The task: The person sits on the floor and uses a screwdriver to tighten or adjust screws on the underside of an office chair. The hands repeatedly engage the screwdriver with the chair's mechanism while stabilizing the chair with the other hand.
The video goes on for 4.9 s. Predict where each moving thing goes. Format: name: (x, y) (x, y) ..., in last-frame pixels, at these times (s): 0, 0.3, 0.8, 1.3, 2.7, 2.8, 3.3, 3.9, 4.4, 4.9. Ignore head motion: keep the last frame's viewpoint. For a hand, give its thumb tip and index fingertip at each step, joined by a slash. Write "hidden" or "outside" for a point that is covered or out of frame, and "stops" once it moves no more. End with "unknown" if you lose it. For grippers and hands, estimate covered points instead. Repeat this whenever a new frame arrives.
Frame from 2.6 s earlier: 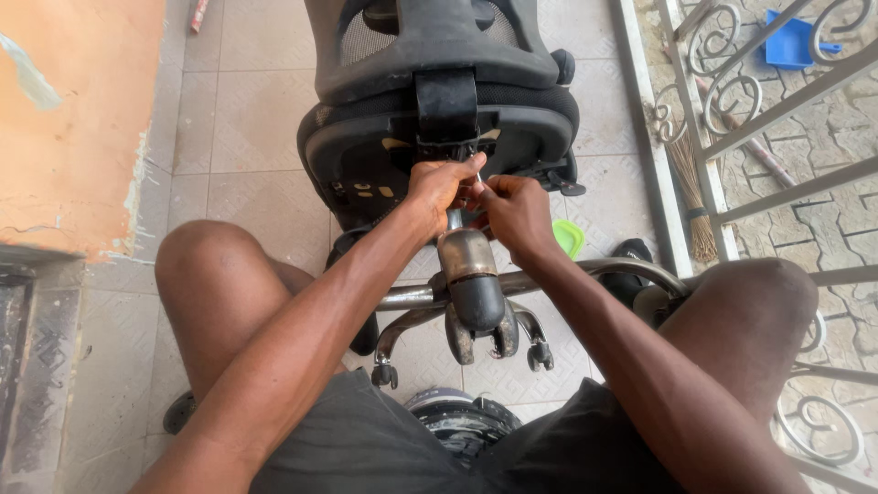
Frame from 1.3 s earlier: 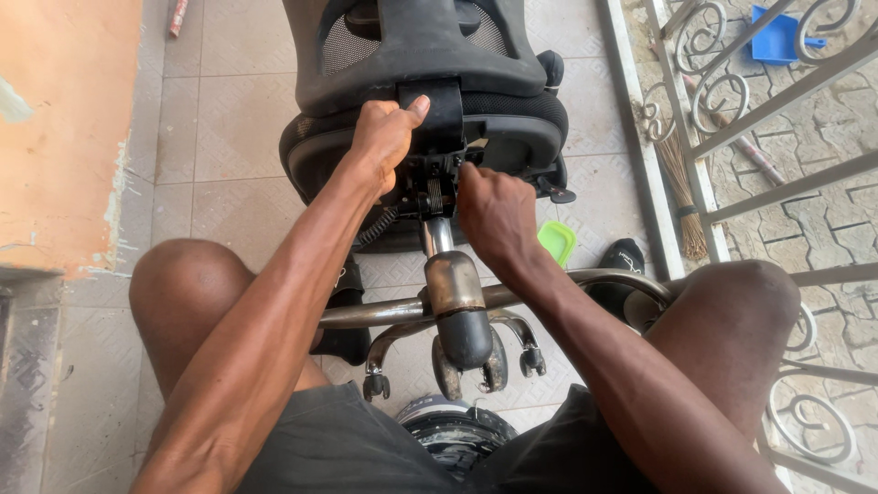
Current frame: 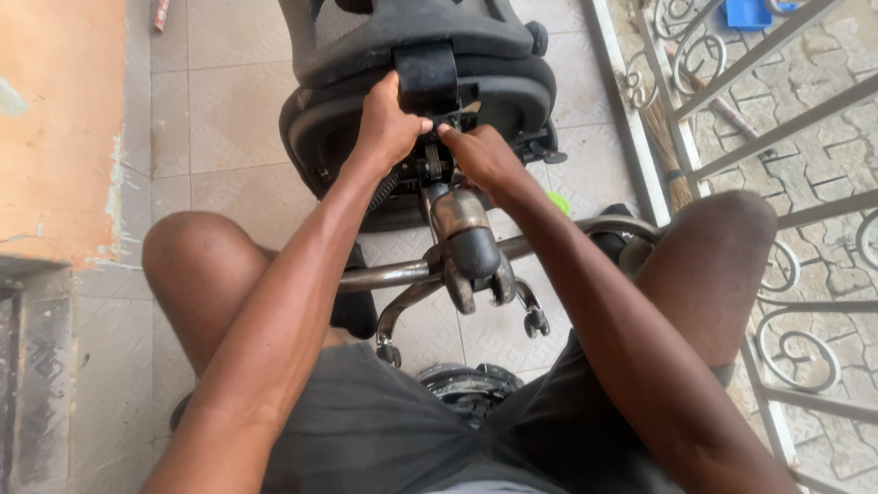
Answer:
silver L-shaped hex key: hidden hidden (459, 138) (465, 145) (466, 147) (464, 147) (460, 134) (447, 157) (443, 154) (438, 169)
left hand: (428, 125)/(416, 89) (427, 117)/(397, 88) (447, 116)/(461, 138) (459, 122)/(467, 130) (460, 127)/(467, 140) (456, 125)/(466, 138) (423, 86)/(437, 95) (398, 137)/(408, 147) (431, 149)/(433, 165) (429, 155)/(441, 162)
right hand: (447, 131)/(463, 173) (452, 122)/(441, 151) (465, 131)/(461, 138) (467, 157)/(478, 156) (467, 152)/(460, 162) (465, 155)/(460, 170) (481, 149)/(473, 148) (449, 168)/(442, 177) (448, 165)/(440, 177) (442, 178)/(437, 190)

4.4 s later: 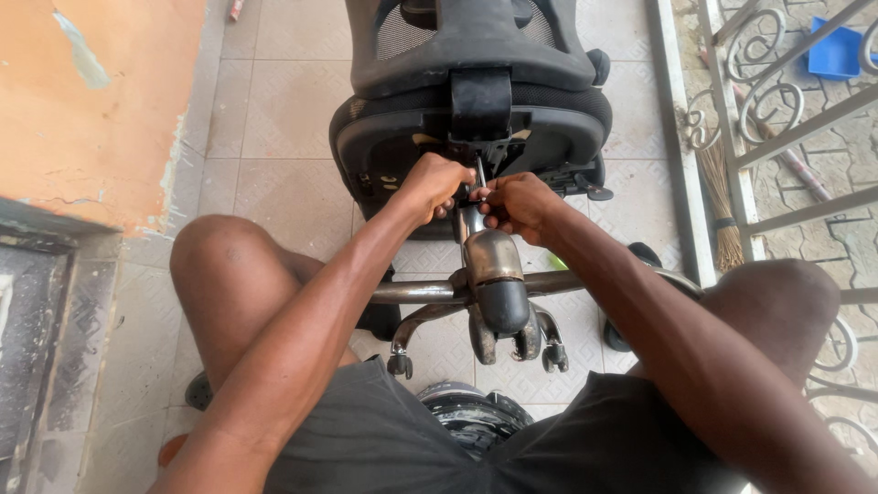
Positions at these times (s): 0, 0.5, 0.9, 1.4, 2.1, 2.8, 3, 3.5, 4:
left hand: (470, 172)/(470, 187) (467, 177)/(479, 185) stops
right hand: (484, 189)/(475, 201) (477, 201)/(470, 213) (467, 198)/(460, 211) (483, 193)/(471, 201) (481, 196)/(469, 203) (471, 195)/(476, 209) (475, 198)/(478, 202) (486, 190)/(474, 201) (486, 212)/(480, 183)

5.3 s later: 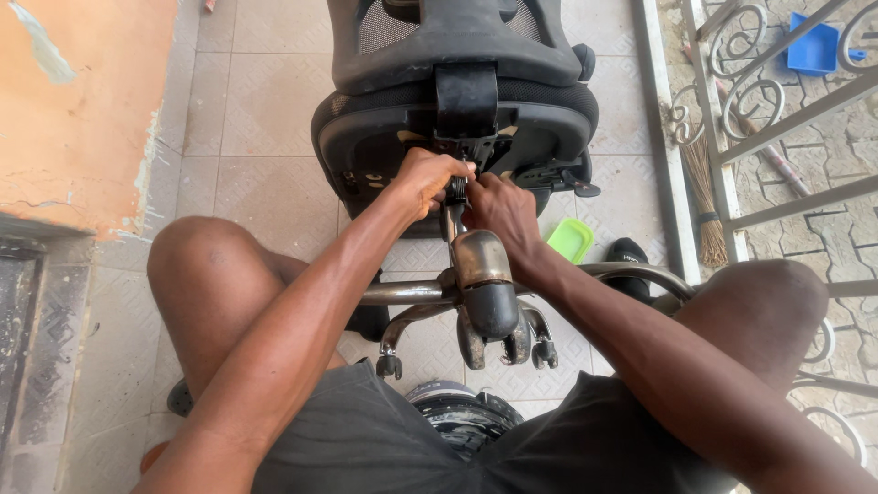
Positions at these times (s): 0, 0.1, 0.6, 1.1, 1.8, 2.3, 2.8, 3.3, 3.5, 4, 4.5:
silver L-shaped hex key: (466, 169) (467, 176) (467, 182) (465, 182) (465, 187) (455, 196) (495, 78) (507, 60) (502, 47) (512, 48) (505, 34)
left hand: (471, 167)/(466, 179) (473, 167)/(470, 176) (465, 162)/(474, 175) (468, 169)/(460, 177) (460, 165)/(461, 177) (451, 175)/(425, 182) (447, 64)/(439, 111) (448, 74)/(438, 109) (445, 65)/(434, 99) (457, 69)/(441, 96) outside
right hand: (474, 213)/(478, 200) (482, 211)/(486, 205) (462, 196)/(478, 215) (451, 201)/(480, 221) (465, 203)/(472, 197) (456, 211)/(464, 222) (503, 89)/(499, 108) (513, 67)/(506, 81) (507, 62)/(500, 79) (517, 58)/(513, 65) (509, 53)/(507, 71)

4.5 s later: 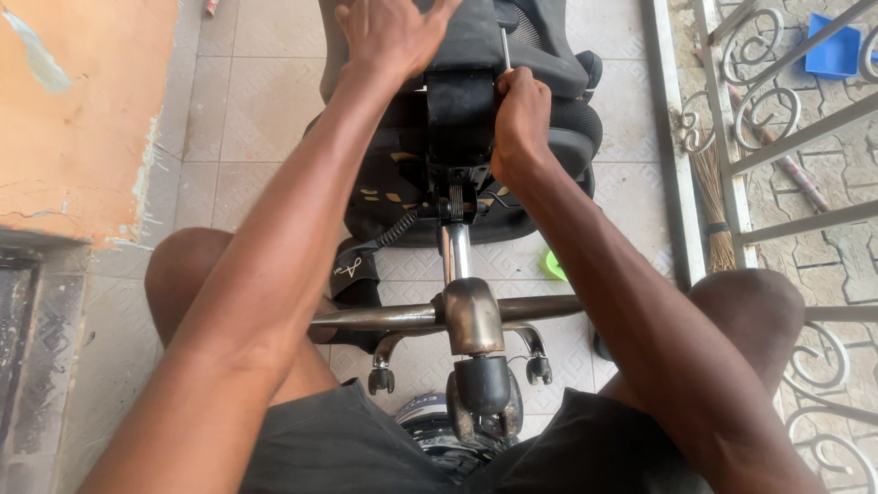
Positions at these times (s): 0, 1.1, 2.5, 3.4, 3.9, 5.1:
black mesh office chair: (461, 155) (461, 176) (464, 167) (464, 165) (459, 160) (457, 159)
silver L-shaped hex key: (506, 58) (512, 94) (541, 84) (539, 82) (535, 78) (447, 210)
left hand: outside/(415, 3) (476, 24)/(452, 30) (475, 20)/(433, 38) (477, 19)/(435, 37) (469, 17)/(449, 30) (418, 21)/(397, 43)
right hand: (510, 76)/(508, 96) (520, 106)/(516, 126) (534, 104)/(515, 121) (535, 100)/(517, 118) (531, 97)/(513, 108) (452, 223)/(454, 230)

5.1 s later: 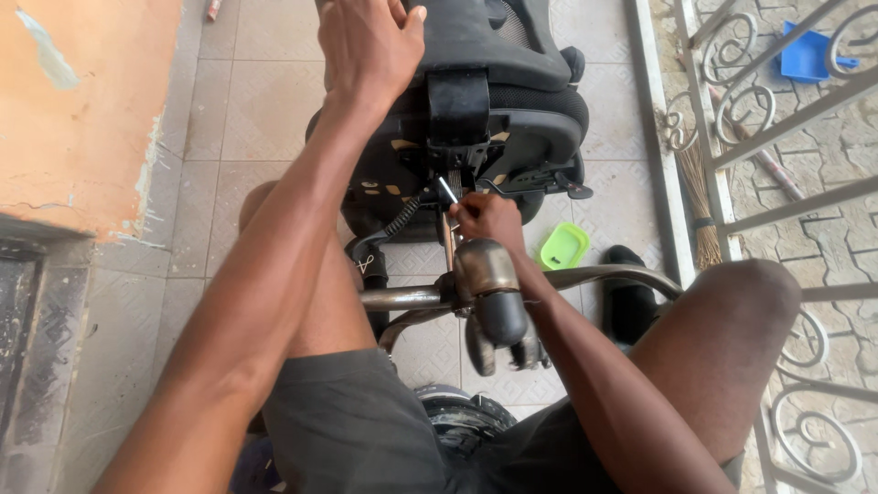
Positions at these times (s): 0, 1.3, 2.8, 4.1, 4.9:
left hand: (421, 11)/(401, 32) (455, 173)/(461, 183) (453, 167)/(461, 179) (462, 170)/(462, 184) (455, 160)/(456, 178)
right hand: (455, 205)/(457, 213) (462, 189)/(447, 211) (462, 187)/(452, 195) (452, 194)/(463, 221) (460, 186)/(445, 212)

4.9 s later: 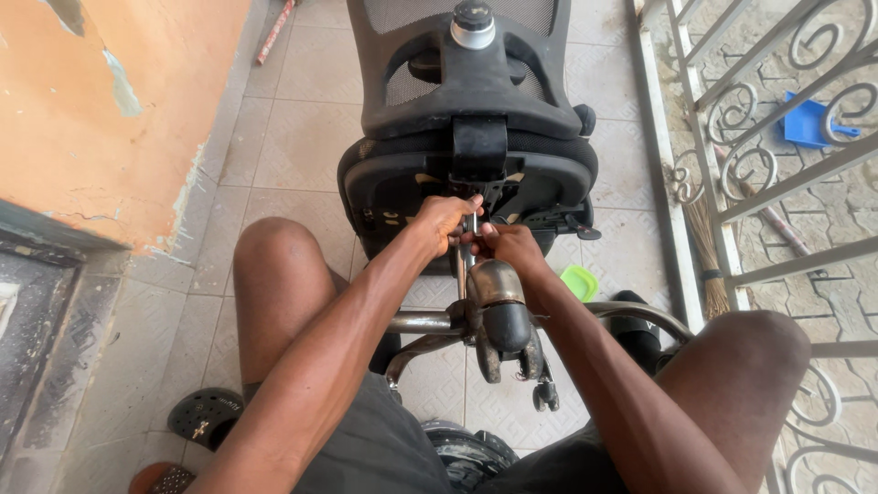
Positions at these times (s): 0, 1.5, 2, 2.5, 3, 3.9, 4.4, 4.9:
silver L-shaped hex key: (475, 222) (477, 221) (490, 212) (505, 203) (523, 206) (524, 197) (527, 203) (524, 206)
left hand: (480, 196)/(479, 213) (479, 203)/(484, 211) (467, 208)/(460, 222) (470, 204)/(472, 207) (490, 194)/(495, 203) (478, 150)/(461, 140) (480, 203)/(485, 155) (484, 201)/(487, 157)
right hand: (484, 222)/(467, 245) (466, 223)/(467, 245) (473, 216)/(476, 239) (506, 216)/(503, 223) (487, 215)/(484, 220) (501, 203)/(511, 201) stops

